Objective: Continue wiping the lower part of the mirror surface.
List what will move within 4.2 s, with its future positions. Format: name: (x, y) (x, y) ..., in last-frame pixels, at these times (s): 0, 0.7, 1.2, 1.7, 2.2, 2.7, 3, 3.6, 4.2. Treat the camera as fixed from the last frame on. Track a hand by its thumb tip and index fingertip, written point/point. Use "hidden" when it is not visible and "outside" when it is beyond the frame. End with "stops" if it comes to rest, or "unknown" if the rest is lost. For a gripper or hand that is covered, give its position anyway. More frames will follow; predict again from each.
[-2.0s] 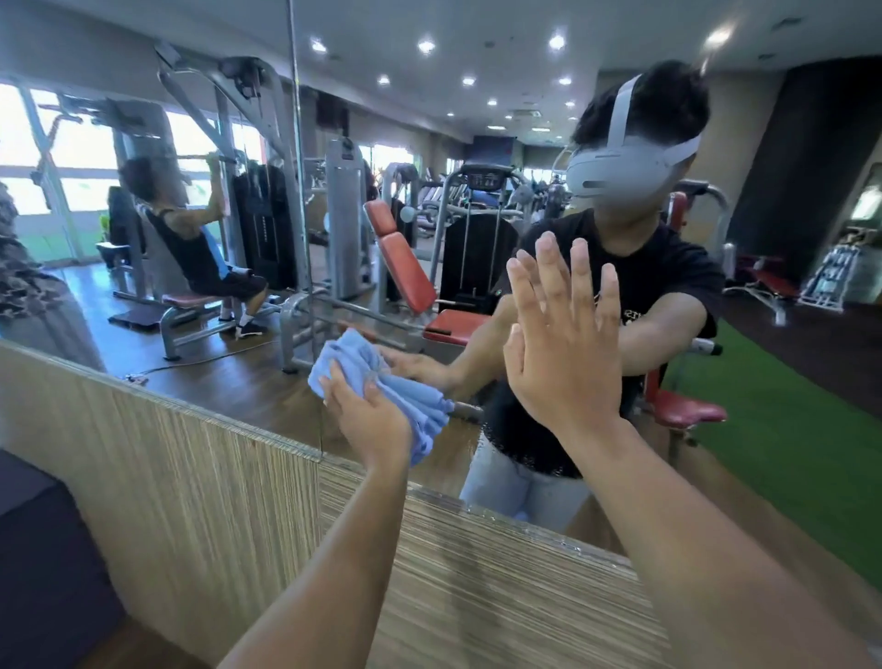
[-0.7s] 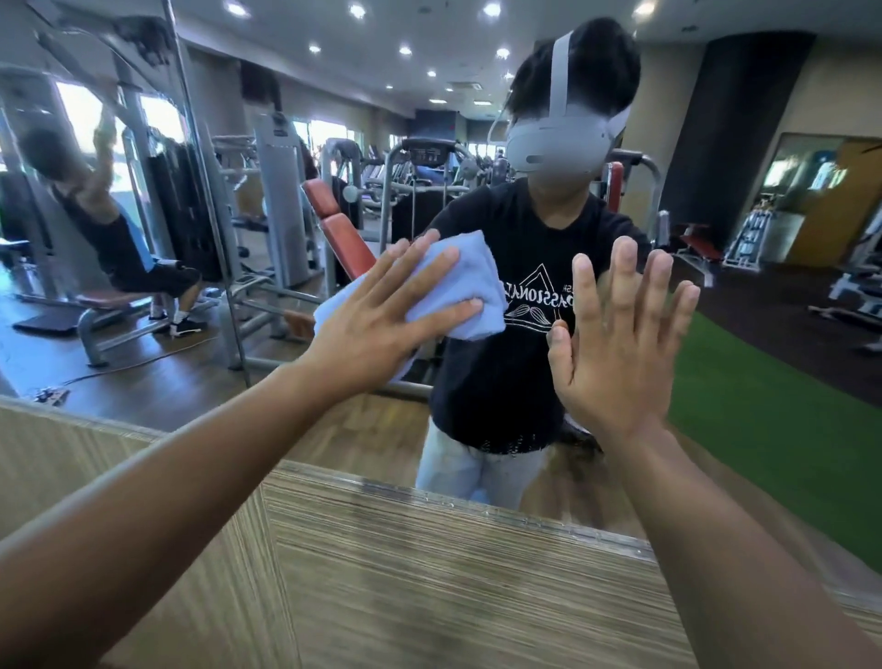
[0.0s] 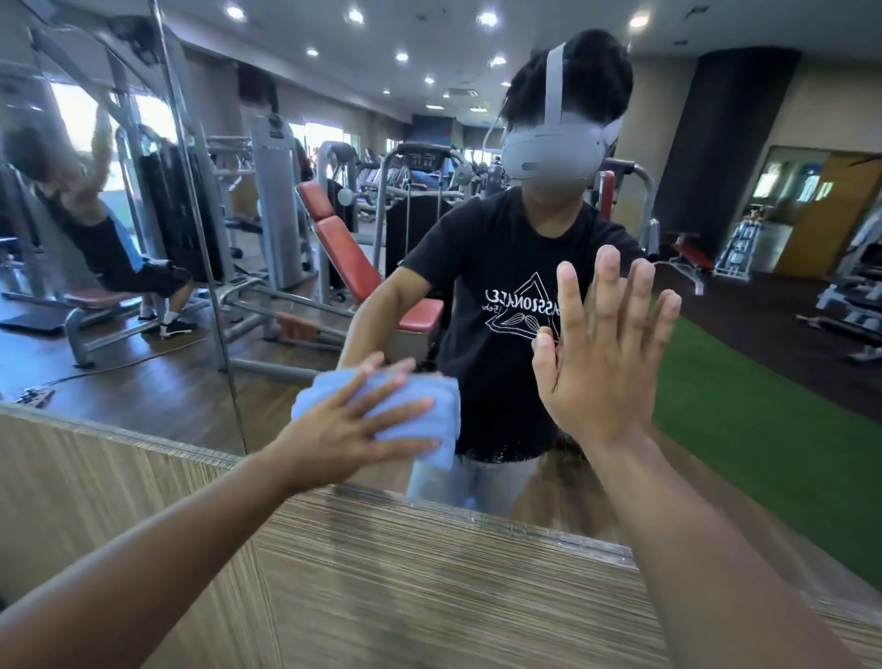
light blue cloth: (386, 414) (346, 467) (400, 297) (404, 443) (449, 318) (458, 321) (489, 349) (527, 333) (499, 440)
left hand: (387, 422)/(435, 423) (345, 483)/(385, 489) (393, 320)/(428, 289) (412, 454)/(453, 462) (451, 341)/(488, 314) (444, 345)/(501, 312) (494, 361)/(547, 352) (525, 344)/(581, 325) (502, 437)/(555, 437)
right hand: (555, 324)/(581, 264) (553, 323)/(579, 264) (554, 325)/(580, 263) (553, 325)/(579, 264) (553, 324)/(579, 263) (591, 346)/(606, 280) (633, 365)/(651, 303) (647, 376)/(658, 317) (650, 376)/(659, 319)

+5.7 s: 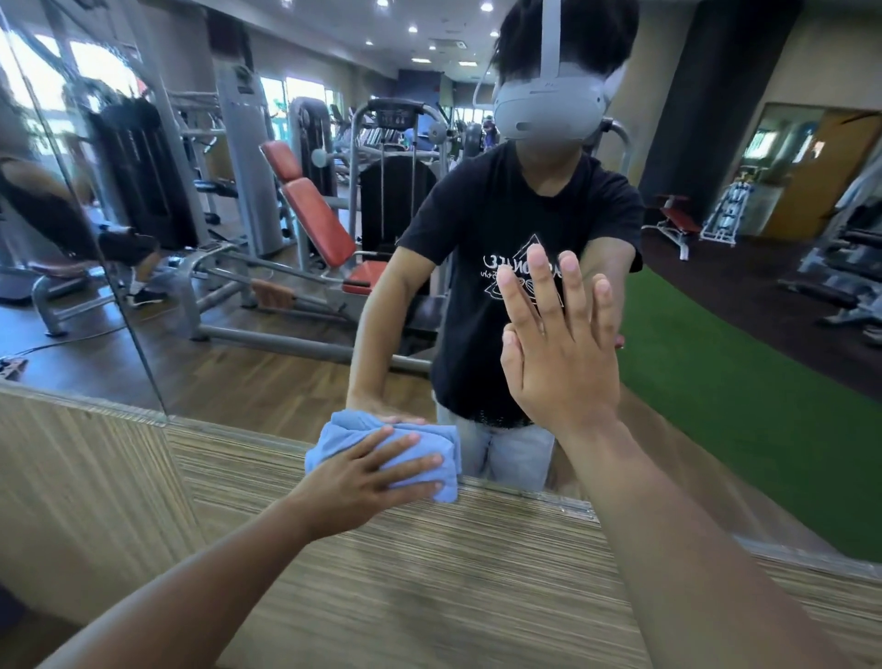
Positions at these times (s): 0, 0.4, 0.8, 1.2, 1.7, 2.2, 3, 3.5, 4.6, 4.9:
light blue cloth: (386, 454) (325, 422) (327, 356) (339, 417) (340, 428) (365, 355) (500, 269) (485, 370) (551, 304) (477, 397)
left hand: (387, 469)/(434, 471) (319, 426)/(369, 424) (330, 379)/(304, 334) (333, 420)/(288, 396) (330, 427)/(284, 403) (369, 359)/(337, 313) (519, 267)/(532, 216) (482, 388)/(528, 358) (553, 321)/(584, 266) (477, 418)/(497, 379)
right hand: (520, 321)/(519, 265) (521, 324)/(520, 265) (522, 324)/(521, 265) (522, 324)/(520, 269) (522, 324)/(523, 267) (520, 325)/(520, 265) (698, 358)/(733, 289) (697, 356)/(720, 295) (700, 356)/(723, 297) (702, 356)/(728, 297)

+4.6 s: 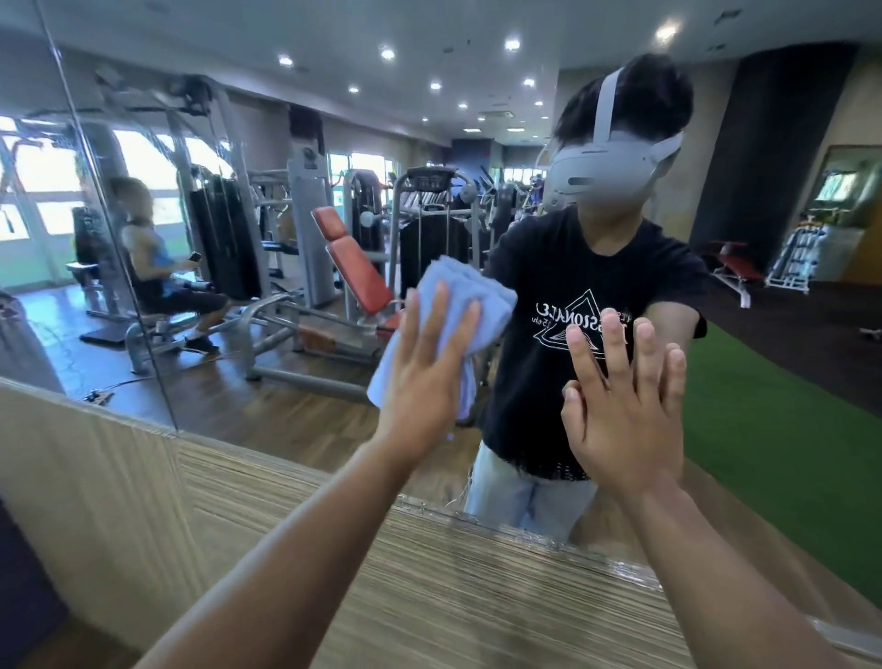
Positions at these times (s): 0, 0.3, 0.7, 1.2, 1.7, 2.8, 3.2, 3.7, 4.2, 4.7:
light blue cloth: (441, 334) (392, 414) (444, 331) (429, 407) (436, 501) (447, 500) (337, 430) (391, 457) (379, 469) (422, 469)
left hand: (447, 348)/(465, 303) (393, 433)/(410, 398) (456, 349)/(473, 305) (427, 418)/(468, 406) (443, 524)/(489, 518) (453, 517)/(492, 521) (334, 462)/(352, 420) (375, 452)/(338, 431) (357, 467)/(320, 448) (409, 462)/(362, 442)

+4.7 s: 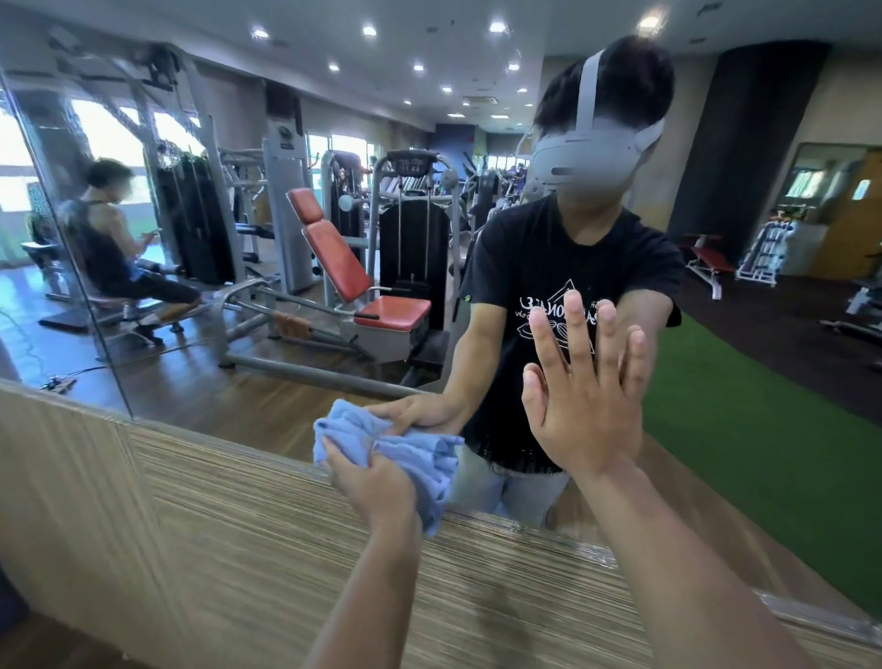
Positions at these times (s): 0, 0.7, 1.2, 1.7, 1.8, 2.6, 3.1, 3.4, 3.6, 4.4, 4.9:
light blue cloth: (387, 454) (352, 369) (389, 428) (427, 363) (400, 408) (467, 277) (507, 448) (559, 329) (562, 365) (563, 398) (530, 495)
left hand: (373, 447)/(325, 427) (352, 383)/(331, 332) (393, 461)/(398, 410) (437, 385)/(458, 346) (406, 433)/(428, 395) (484, 285)/(508, 233) (517, 473)/(562, 482) (555, 340)/(619, 334) (555, 381)/(623, 370) (566, 412)/(625, 406) (540, 509)/(586, 519)
right hand: (541, 364)/(551, 310) (540, 362)/(550, 310) (539, 363)/(552, 309) (540, 364)/(553, 309) (540, 364)/(553, 308) (658, 404)/(703, 335) (705, 399)/(743, 338) (707, 400)/(737, 342) stops

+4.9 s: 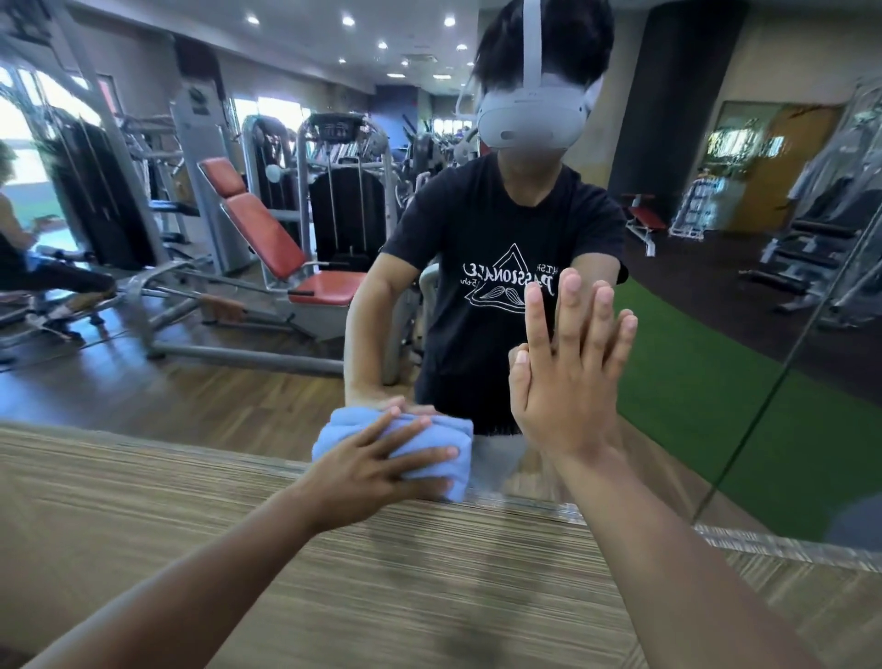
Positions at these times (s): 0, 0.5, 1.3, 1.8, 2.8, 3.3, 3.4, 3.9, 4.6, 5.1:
light blue cloth: (395, 450) (321, 395) (325, 446) (412, 465) (331, 457) (359, 407) (365, 372) (332, 357) (340, 345) (357, 395)
left hand: (406, 462)/(448, 466) (321, 402)/(276, 374) (301, 446)/(254, 443) (396, 459)/(346, 447) (307, 448)/(266, 439) (333, 395)/(283, 379) (356, 361)/(307, 331) (345, 377)/(344, 328) (356, 366)/(364, 321) (356, 417)/(400, 388)

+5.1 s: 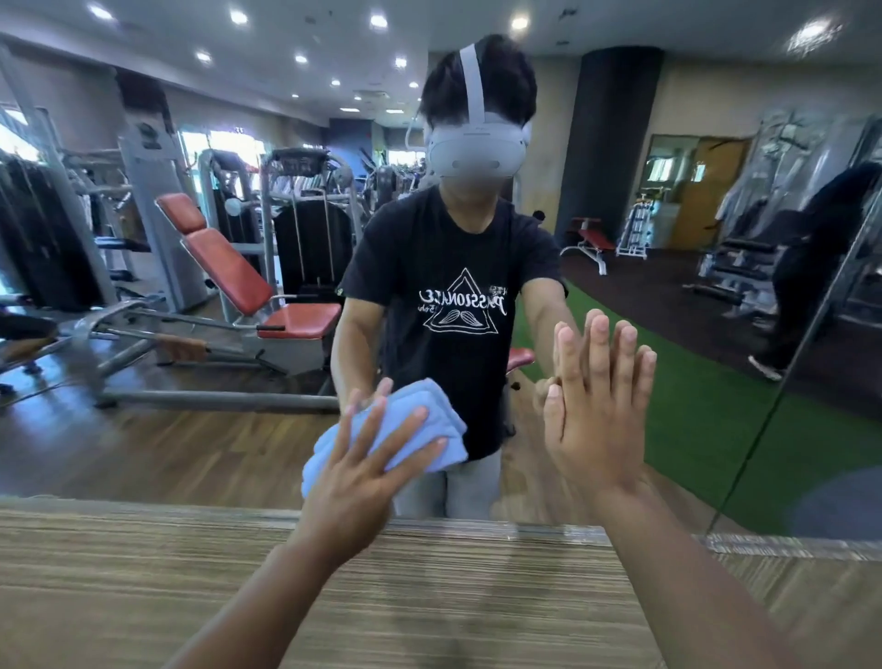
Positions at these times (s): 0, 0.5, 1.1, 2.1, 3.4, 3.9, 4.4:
light blue cloth: (387, 439) (417, 431) (532, 290) (593, 385) (533, 255) (625, 81) outside
left hand: (383, 460)/(434, 428) (415, 448)/(465, 418) (541, 298)/(584, 248) (617, 397)/(660, 388) (515, 276)/(598, 236) (622, 102)/outside outside
right hand: (564, 380)/(579, 324) (560, 383)/(580, 325) (736, 389)/(771, 326) (760, 368)/(788, 309) (810, 315)/(843, 250) outside outside

